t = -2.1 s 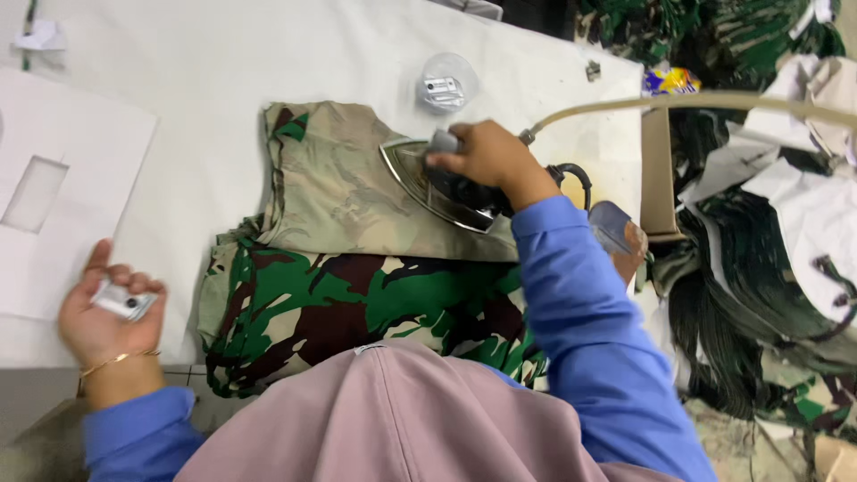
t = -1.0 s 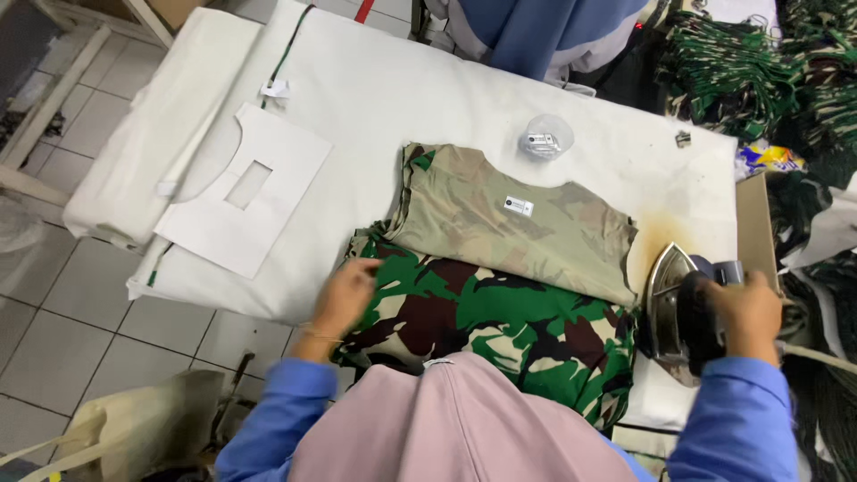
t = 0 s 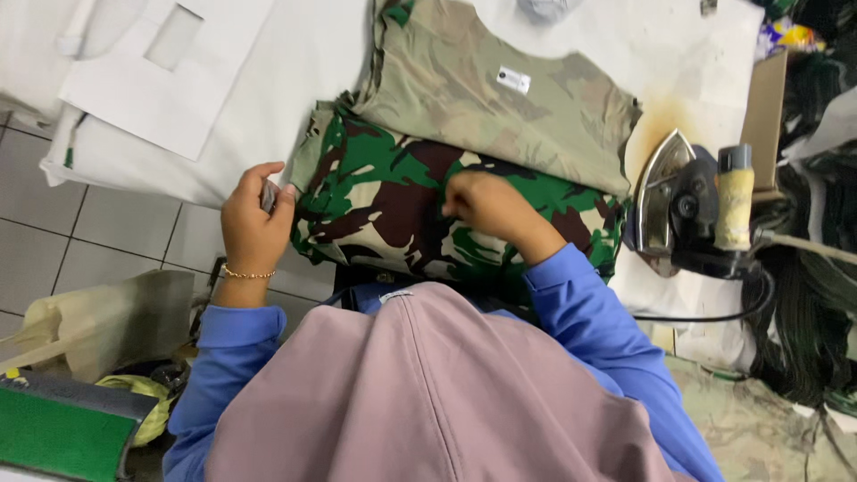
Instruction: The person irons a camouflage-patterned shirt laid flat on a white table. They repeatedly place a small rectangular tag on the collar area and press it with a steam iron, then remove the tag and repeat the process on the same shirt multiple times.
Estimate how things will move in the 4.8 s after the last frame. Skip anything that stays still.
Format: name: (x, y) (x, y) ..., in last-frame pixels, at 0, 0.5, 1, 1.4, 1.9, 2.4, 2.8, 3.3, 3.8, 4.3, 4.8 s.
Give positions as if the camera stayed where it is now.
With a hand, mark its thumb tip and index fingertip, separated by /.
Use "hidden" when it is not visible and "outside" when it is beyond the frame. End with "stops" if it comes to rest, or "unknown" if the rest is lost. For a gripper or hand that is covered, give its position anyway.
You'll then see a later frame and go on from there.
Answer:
stack of white tags: (270, 197) (277, 193) (325, 199) (396, 211) (461, 238) (332, 215) (340, 89) (394, 33) outside outside (471, 36)
camouflage shirt panel: (449, 214) (452, 203) (450, 193) (460, 198) (466, 197) (475, 206) (498, 158) (492, 117) (496, 86) (497, 74) (499, 74)
left hand: (287, 189)/(278, 168) (290, 190)/(286, 171) (344, 193)/(347, 180) (391, 216)/(407, 200) (476, 261)/(475, 225) (335, 222)/(353, 211) (354, 100)/(374, 89) (410, 34)/(407, 23) outside outside (485, 64)/(485, 10)
right hand: (452, 211)/(453, 203) (392, 245)/(396, 240) (470, 183)/(482, 161) (460, 244)/(465, 221) (486, 240)/(480, 230) (586, 288)/(584, 273) (660, 172)/(658, 176) (603, 104)/(607, 98) (597, 63)/(603, 58) (599, 58)/(609, 44) (515, 71)/(526, 31)

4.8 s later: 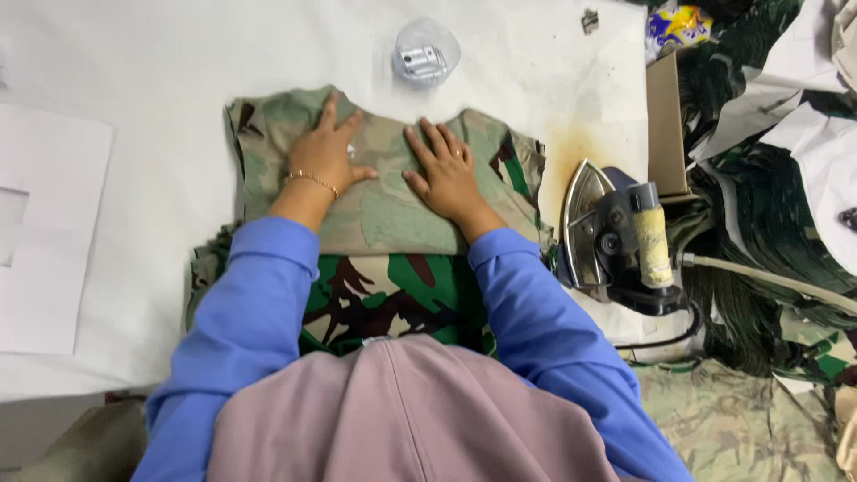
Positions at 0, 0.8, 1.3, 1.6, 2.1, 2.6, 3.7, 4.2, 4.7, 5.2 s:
stack of white tags: (351, 150) (354, 180) (324, 214) (334, 246) (332, 250) (337, 254) (364, 331) (329, 218) (369, 156) (379, 157)
small white tag: hidden hidden hidden hidden hidden hidden (376, 323) (426, 187) (403, 152) (407, 155)
left hand: (373, 176)/(359, 118) (385, 210)/(365, 147) (329, 222)/(333, 206) (340, 249)/(338, 235) (342, 251)/(342, 231) (349, 257)/(342, 236) (360, 332)/(375, 267) (363, 225)/(352, 200) (383, 178)/(378, 144) (392, 165)/(389, 143)
right hand: (407, 174)/(408, 131) (405, 168)/(411, 135) (404, 209)/(409, 176) (405, 240)/(413, 202) (447, 176)/(458, 142) (409, 178)/(412, 140) (386, 345)/(383, 339) (444, 193)/(446, 189) (412, 152)/(418, 139) (414, 163)/(416, 141)

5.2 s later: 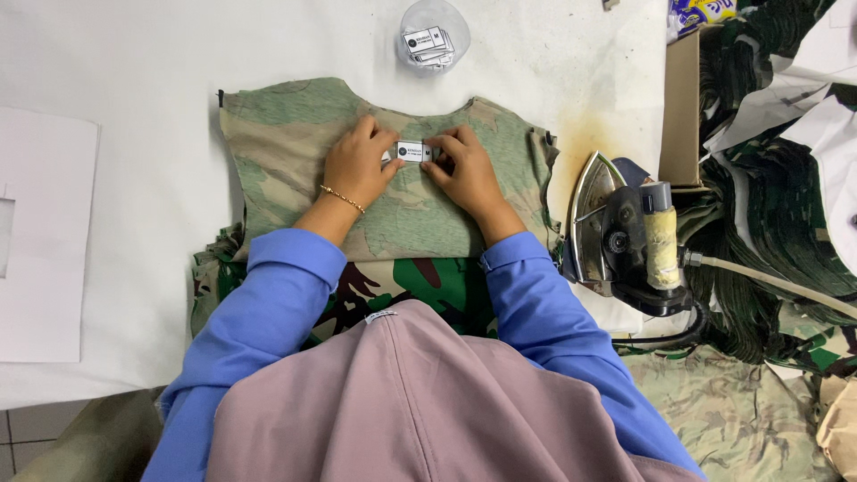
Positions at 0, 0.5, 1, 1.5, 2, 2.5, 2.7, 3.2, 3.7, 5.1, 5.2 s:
steam iron: (625, 234) (625, 234) (625, 233) (491, 179) (475, 169) (617, 228) (615, 230) (627, 231) stops
stack of white tags: (386, 157) (384, 165) (248, 298) (230, 339) (236, 348) (291, 374) (337, 368) (372, 394) (405, 361) (286, 113) (285, 91)
camouflage shirt panel: (406, 283) (406, 283) (406, 283) (406, 283) (406, 283) (406, 283) (406, 283) (400, 278) (394, 289) (393, 190) (395, 177)
left hand: (399, 165)/(396, 141) (396, 171)/(395, 142) (253, 283)/(272, 263) (218, 323)/(227, 307) (227, 336)/(234, 313) (287, 361)/(297, 333) (339, 354)/(350, 325) (378, 384)/(391, 349) (417, 386)/(400, 349) (284, 124)/(293, 105) (279, 101)/(288, 85)
right hand: (423, 163)/(425, 140) (428, 167)/(434, 140) (643, 208)/(651, 210) (484, 185)/(508, 148) (449, 147)/(486, 134) (625, 216)/(656, 216) (632, 225)/(686, 199) (418, 357)/(419, 349) (417, 361)/(420, 330) (499, 151)/(509, 149) (500, 132)/(512, 121)

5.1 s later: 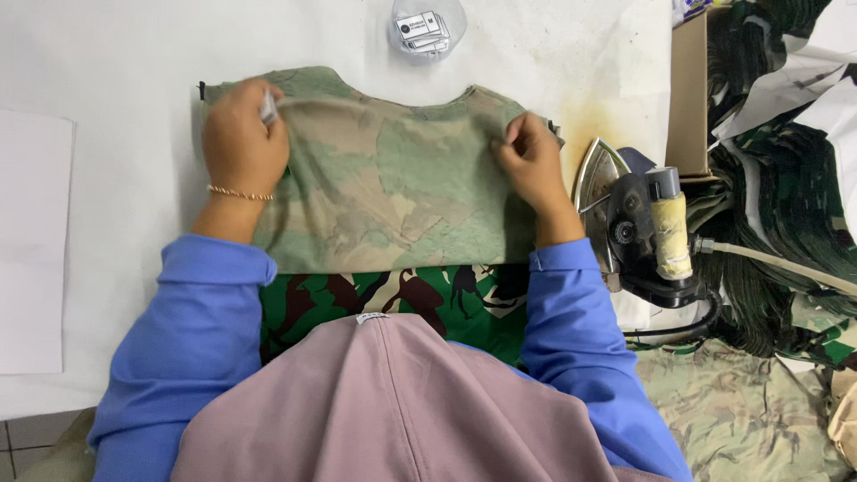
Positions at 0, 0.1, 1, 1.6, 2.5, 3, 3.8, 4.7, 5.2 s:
steam iron: (636, 225) (636, 225) (636, 225) (636, 225) (636, 225) (636, 225) (636, 225) (566, 198) (421, 137)
stack of white tags: (269, 107) (267, 84) (318, 118) (322, 174) (334, 304) (380, 140) (382, 144) (72, 311) (196, 274)
small white tag: hidden hidden hidden hidden (400, 284) (410, 139) (406, 142) (413, 143) (413, 143)
left hand: (268, 119)/(276, 99) (261, 95)/(270, 77) (325, 128)/(314, 90) (350, 178)/(350, 157) (341, 296)/(367, 267) (392, 157)/(390, 130) (386, 157)/(384, 134) (72, 288)/(99, 264) (208, 252)/(228, 237)
right hand: (498, 144)/(510, 142) (499, 123)/(512, 111) (416, 171)/(425, 112) (438, 188)/(463, 141) (407, 292)/(402, 287) (415, 146)/(423, 131) (413, 155)/(415, 135) (573, 184)/(593, 163) (383, 97)/(432, 68)

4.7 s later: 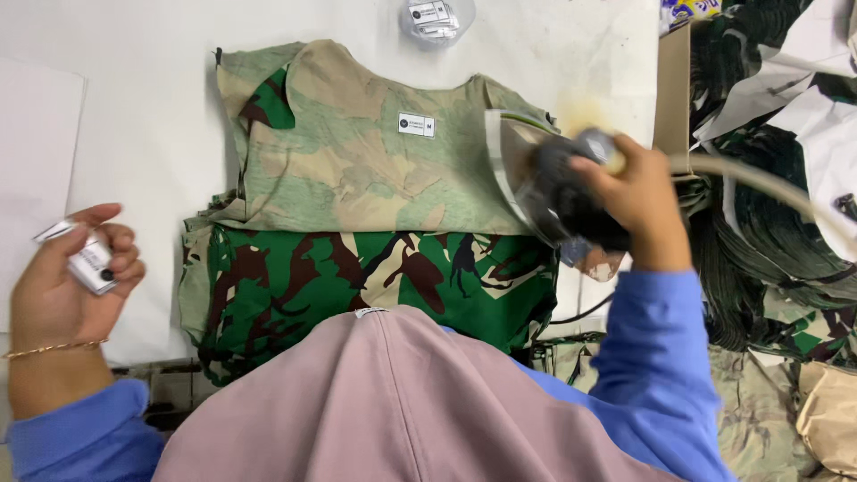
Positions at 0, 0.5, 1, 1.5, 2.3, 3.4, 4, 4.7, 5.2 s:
steam iron: (562, 185) (430, 118) (606, 191) (625, 216) stops
stack of white tags: (84, 257) (213, 228) (132, 313) (256, 299) (243, 357) (313, 314) (190, 313) (255, 94) (281, 51)
camouflage shirt panel: (386, 274) (386, 274) (386, 274) (386, 274) (385, 282) (388, 281) (385, 277) (389, 196) (386, 160)
left hand: (87, 233)/(114, 213) (226, 206)/(246, 194) (145, 287)/(156, 273) (285, 297)/(287, 287) (273, 348)/(276, 342) (320, 313)/(322, 308) (227, 288)/(236, 290) (281, 96)/(271, 86) (280, 58)/(276, 51)
right hand: (575, 162)/(592, 145) (405, 68)/(448, 49) (623, 141)/(641, 167) (486, 269)/(500, 255) (451, 294)/(449, 295) (490, 325)/(502, 321) (544, 301)/(541, 305) (499, 121)/(504, 112) (496, 78)/(495, 74)

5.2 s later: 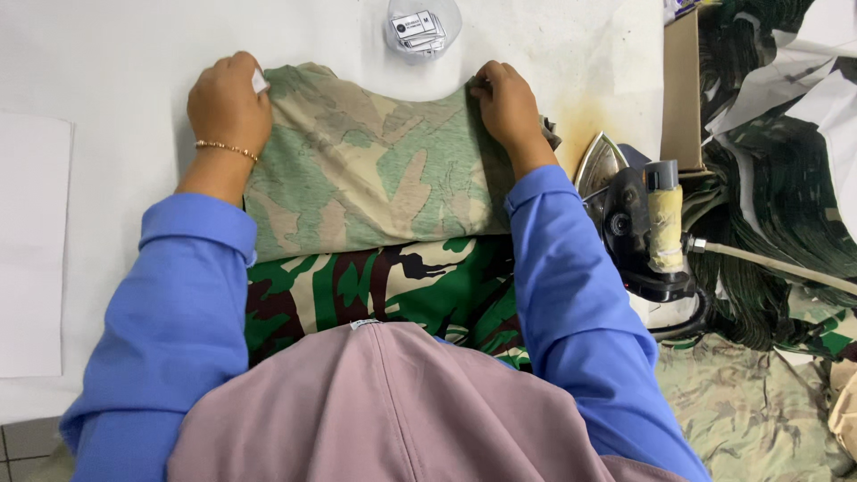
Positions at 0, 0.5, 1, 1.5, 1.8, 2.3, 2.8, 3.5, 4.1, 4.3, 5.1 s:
stack of white tags: (258, 82) (246, 92) (201, 292) (148, 429) (118, 408) hidden hidden (346, 140) (152, 256) (199, 300) (285, 325)
camouflage shirt panel: (382, 174) (382, 179) (393, 270) (397, 356) (410, 354) (381, 172) (383, 177) (395, 176) (379, 313) (393, 329) (395, 339)
left hand: (258, 88)/(252, 82) (282, 100)/(248, 94) (212, 302)/(226, 274) (165, 416)/(196, 387) (155, 388)/(177, 377) (233, 105)/(231, 87) (225, 119)/(219, 108) (348, 151)/(343, 139) (186, 237)/(177, 236) (233, 283)/(224, 285) (286, 343)/(280, 321)
right hand: (484, 89)/(483, 85) (476, 130)/(493, 90) (564, 277)/(564, 270) (586, 383)/(591, 378) (644, 372)/(640, 364) (535, 134)/(530, 110) (528, 114)/(526, 105) (458, 127)/(463, 120) (492, 393)/(486, 394) (485, 410)/(475, 407) (511, 322)/(513, 291)

